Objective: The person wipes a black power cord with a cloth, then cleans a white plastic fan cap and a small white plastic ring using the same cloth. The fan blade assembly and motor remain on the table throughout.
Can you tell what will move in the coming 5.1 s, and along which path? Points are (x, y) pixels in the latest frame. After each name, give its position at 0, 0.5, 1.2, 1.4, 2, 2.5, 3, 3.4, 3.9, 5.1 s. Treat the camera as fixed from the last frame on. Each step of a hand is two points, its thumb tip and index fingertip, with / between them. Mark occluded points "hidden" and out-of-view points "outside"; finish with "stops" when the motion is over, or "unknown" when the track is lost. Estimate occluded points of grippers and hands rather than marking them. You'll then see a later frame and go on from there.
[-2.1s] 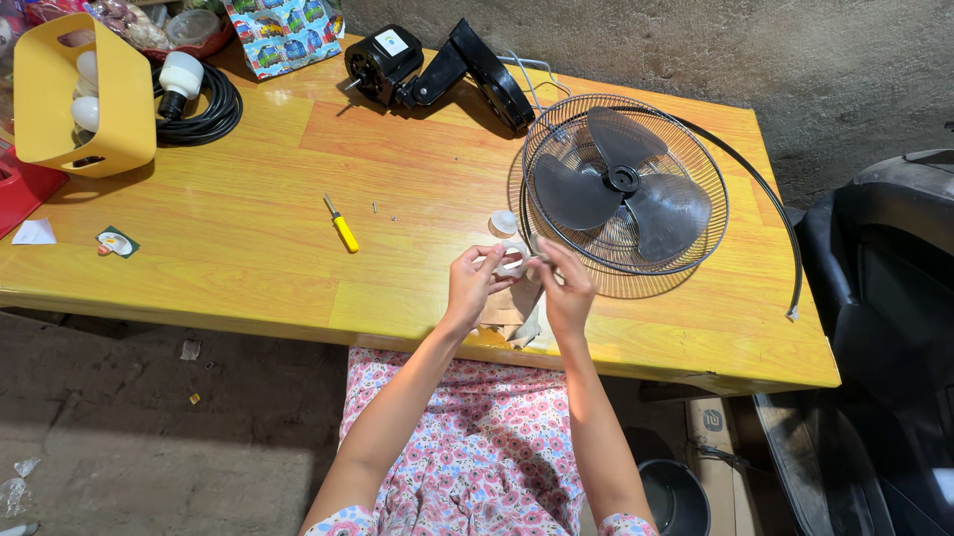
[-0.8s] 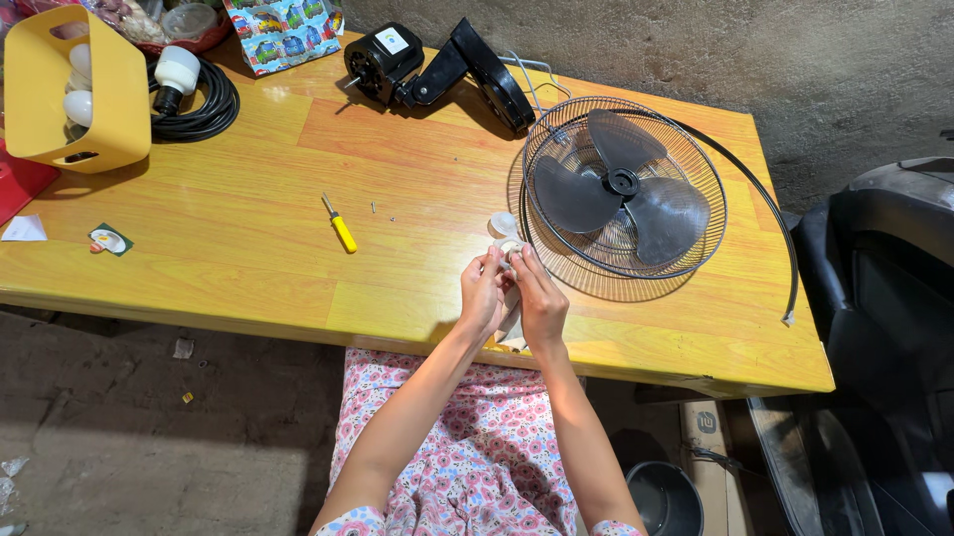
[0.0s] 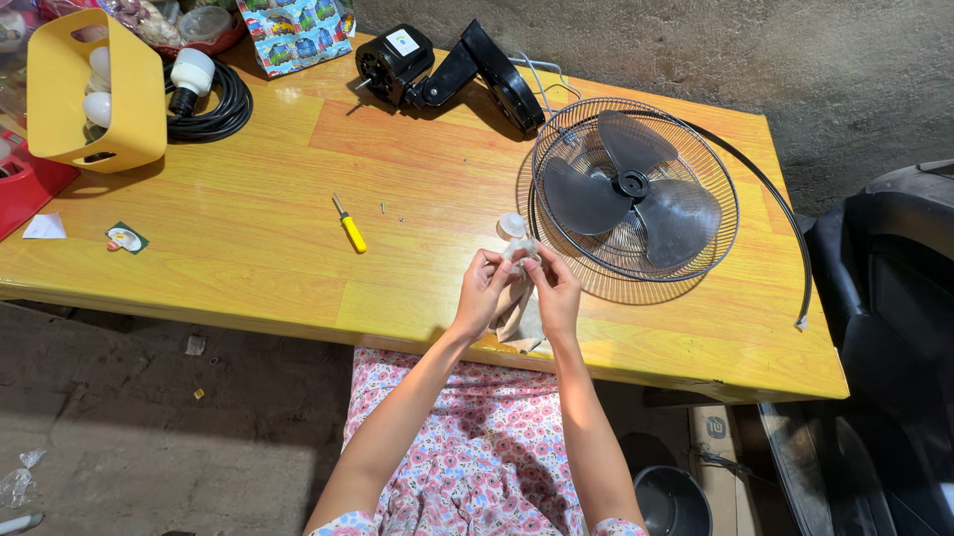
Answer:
left hand: (508, 261)/(507, 263) (516, 266)/(520, 253) (504, 258)/(503, 246) (499, 255)/(500, 245) (500, 250)/(501, 241) (497, 247)/(501, 238) (508, 248)/(507, 237) (497, 246)/(500, 236) (513, 254)/(518, 242) (510, 246)/(522, 240)
right hand: (529, 262)/(536, 242) (529, 266)/(530, 251) (519, 267)/(529, 245) (527, 271)/(534, 254) (524, 282)/(520, 252) (515, 291)/(506, 264) (539, 267)/(540, 245) (527, 273)/(522, 258) (542, 263)/(545, 251) (539, 280)/(543, 263)

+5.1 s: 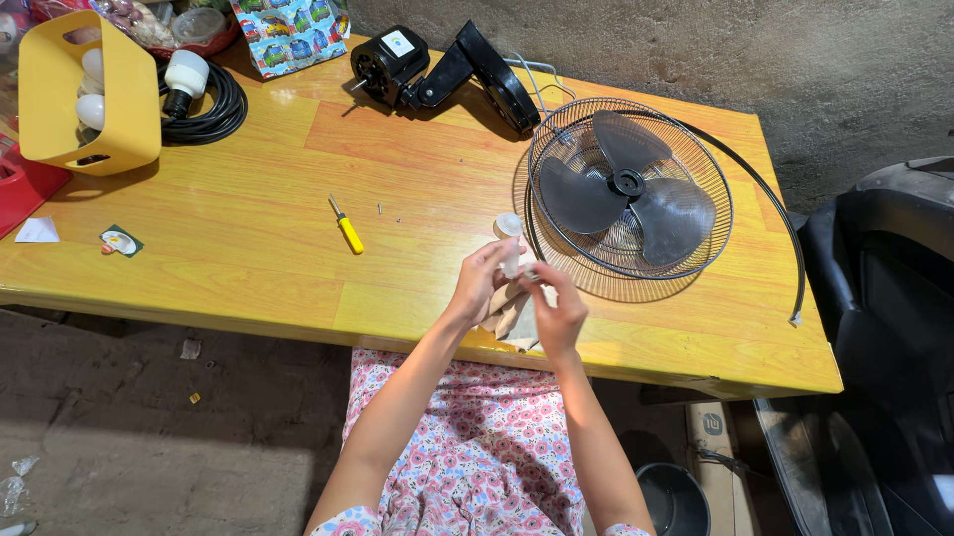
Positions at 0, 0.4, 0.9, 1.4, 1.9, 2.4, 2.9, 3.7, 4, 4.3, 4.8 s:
small white plastic ring: (511, 259) (515, 251) (510, 255) (505, 250) (492, 239) (487, 245) (495, 263) (500, 268) (501, 268) (514, 270) (465, 250)
left hand: (506, 246)/(518, 240) (506, 247)/(532, 241) (499, 239)/(524, 249) (492, 239)/(520, 234) (467, 221)/(502, 218) (490, 237)/(495, 216) (509, 274)/(494, 221) (513, 290)/(492, 232) (506, 293)/(497, 228) (509, 284)/(491, 243) (455, 246)/(460, 244)
right hand: (536, 279)/(540, 263) (528, 265)/(524, 249) (532, 268)/(525, 246) (516, 267)/(513, 247) (536, 264)/(532, 247) (517, 281)/(510, 263) (514, 265)/(512, 246) (516, 255)/(516, 246) (522, 255)/(518, 254) (525, 259)/(520, 257) (493, 266)/(498, 254)

